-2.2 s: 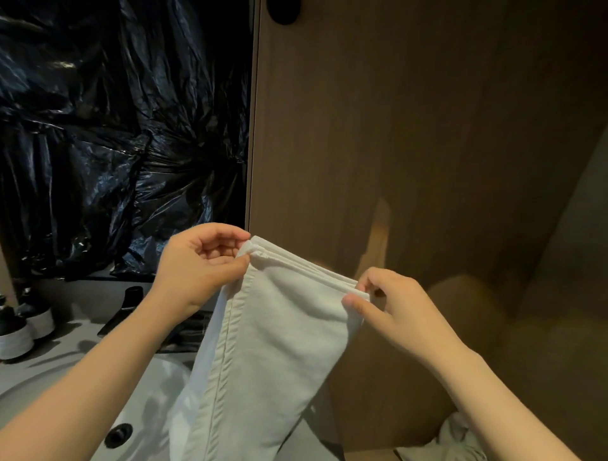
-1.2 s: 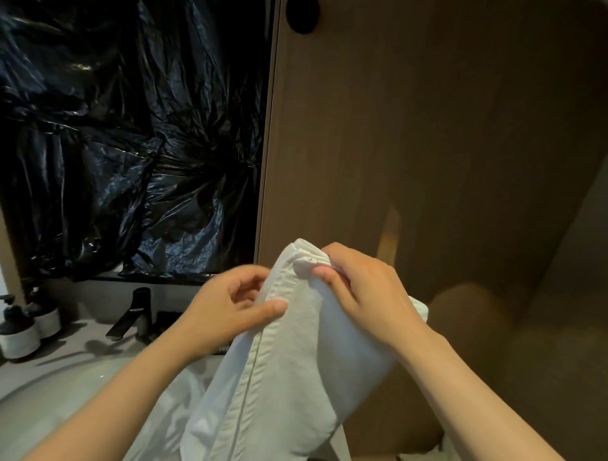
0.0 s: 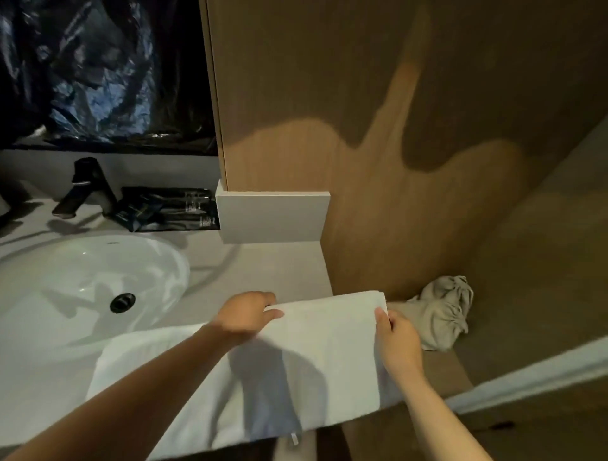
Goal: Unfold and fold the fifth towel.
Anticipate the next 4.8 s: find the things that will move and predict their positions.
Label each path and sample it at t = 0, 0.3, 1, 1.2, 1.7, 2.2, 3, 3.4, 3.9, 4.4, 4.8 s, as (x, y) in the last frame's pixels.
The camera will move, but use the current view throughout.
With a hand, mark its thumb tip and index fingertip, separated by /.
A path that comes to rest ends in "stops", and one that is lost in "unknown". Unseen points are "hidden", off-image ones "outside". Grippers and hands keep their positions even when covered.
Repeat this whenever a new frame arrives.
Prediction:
white towel: (266, 375) (284, 374) (254, 371) (246, 374) (249, 375) (248, 372) (249, 373) (251, 369) (247, 368) (234, 367) (238, 365)
left hand: (283, 309)/(269, 314) (308, 312)/(313, 307) (197, 335)/(198, 334) (173, 353)/(178, 347) (184, 336)/(170, 333) (174, 326)/(173, 323) (169, 332)/(142, 336) (159, 382)/(132, 401) (126, 411)/(103, 443) (197, 361)/(195, 327) (225, 342)/(206, 317)
right hand: (380, 308)/(376, 330) (402, 311)/(398, 328) (283, 321)/(279, 312) (263, 331)/(260, 319) (260, 324)/(265, 319) (264, 318)/(265, 316) (255, 314)/(255, 306) (221, 340)/(238, 316) (206, 338)/(225, 313) (235, 355)/(250, 319) (327, 355)/(341, 330)

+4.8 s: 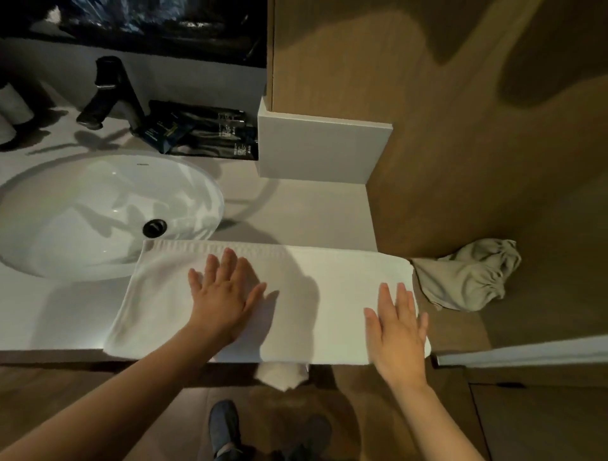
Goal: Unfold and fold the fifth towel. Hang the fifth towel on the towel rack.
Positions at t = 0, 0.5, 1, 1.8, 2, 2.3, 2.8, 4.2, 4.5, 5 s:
white towel: (275, 304) (265, 285) (301, 312) (306, 294) (289, 258) (238, 139) hidden hidden hidden hidden
left hand: (265, 281)/(243, 252) (406, 287)/(394, 262) (405, 273)/(395, 253) (409, 203)/(399, 203) (384, 133)/(370, 137) outside unknown
right hand: (371, 306)/(386, 282) (447, 334)/(452, 325) (422, 330)/(423, 328) (417, 306)/(429, 290) (421, 250)/(433, 229) (435, 19)/outside unknown

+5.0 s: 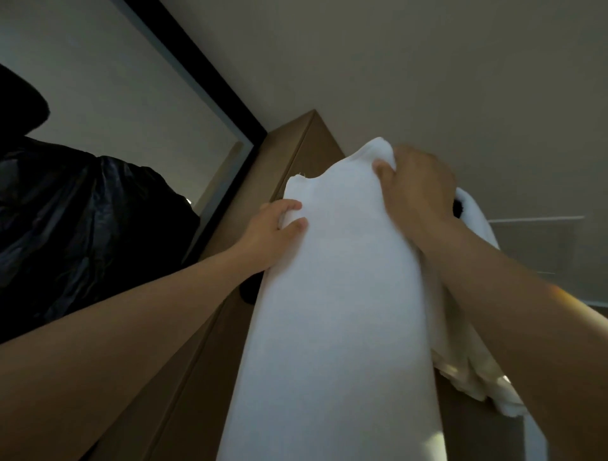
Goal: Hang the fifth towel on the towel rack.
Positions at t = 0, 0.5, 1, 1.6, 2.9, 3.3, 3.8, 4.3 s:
white towel: (337, 333) (324, 322) (331, 317) (295, 312) (321, 315) (311, 317) (315, 314) (329, 309)
left hand: (303, 216)/(300, 203) (311, 190)/(318, 195) (313, 190)/(316, 198) (293, 207)/(289, 197) (312, 183)/(313, 190) (304, 191)/(296, 208) (295, 210)/(290, 225) (296, 189)/(291, 203)
right hand: (382, 155)/(394, 161) (404, 164)/(405, 176) (347, 191)/(382, 188) (351, 174)/(386, 192) (401, 171)/(413, 194) (382, 178)/(408, 209) (374, 191)/(412, 171) (373, 203)/(388, 174)

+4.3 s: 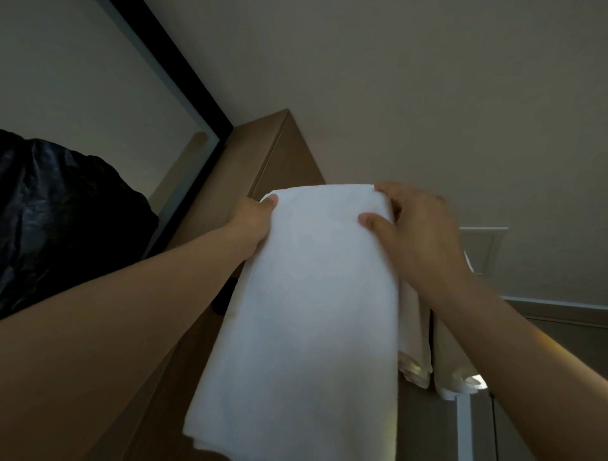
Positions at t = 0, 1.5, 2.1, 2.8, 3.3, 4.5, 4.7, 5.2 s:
white towel: (309, 318) (308, 292) (304, 269) (311, 270) (304, 279) (302, 280) (306, 282) (326, 288)
left hand: (273, 192)/(264, 205) (264, 205)/(267, 223) (273, 191)/(262, 207) (258, 226)/(258, 252) (262, 232)/(256, 244) (231, 314)/(228, 304) (251, 309)/(244, 279) (333, 333)/(314, 299)
right hand: (361, 214)/(374, 186) (369, 215)/(375, 187) (358, 204)/(373, 196) (353, 235)/(388, 197) (333, 268)/(355, 237) (320, 372)/(329, 354) (315, 368)/(320, 360) (379, 345)/(371, 310)

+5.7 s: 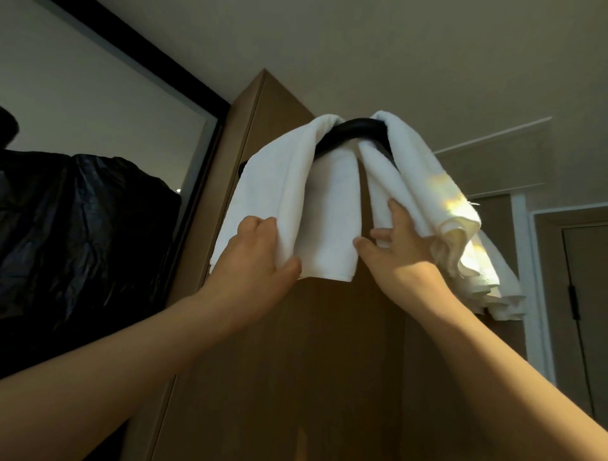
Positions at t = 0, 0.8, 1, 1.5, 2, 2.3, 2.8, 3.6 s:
left hand: (299, 251)/(279, 234) (301, 260)/(299, 257) (298, 271)/(308, 250) (241, 239)/(239, 242) (245, 244)/(266, 256) (245, 243)/(268, 253) (249, 254)/(261, 256) (246, 256)/(250, 263)
right hand: (356, 235)/(391, 195) (319, 248)/(324, 240) (319, 239)/(322, 252) (310, 244)/(332, 249) (294, 240)/(303, 237) (299, 240)/(309, 242) (292, 251)/(319, 260) (293, 258)/(318, 241)

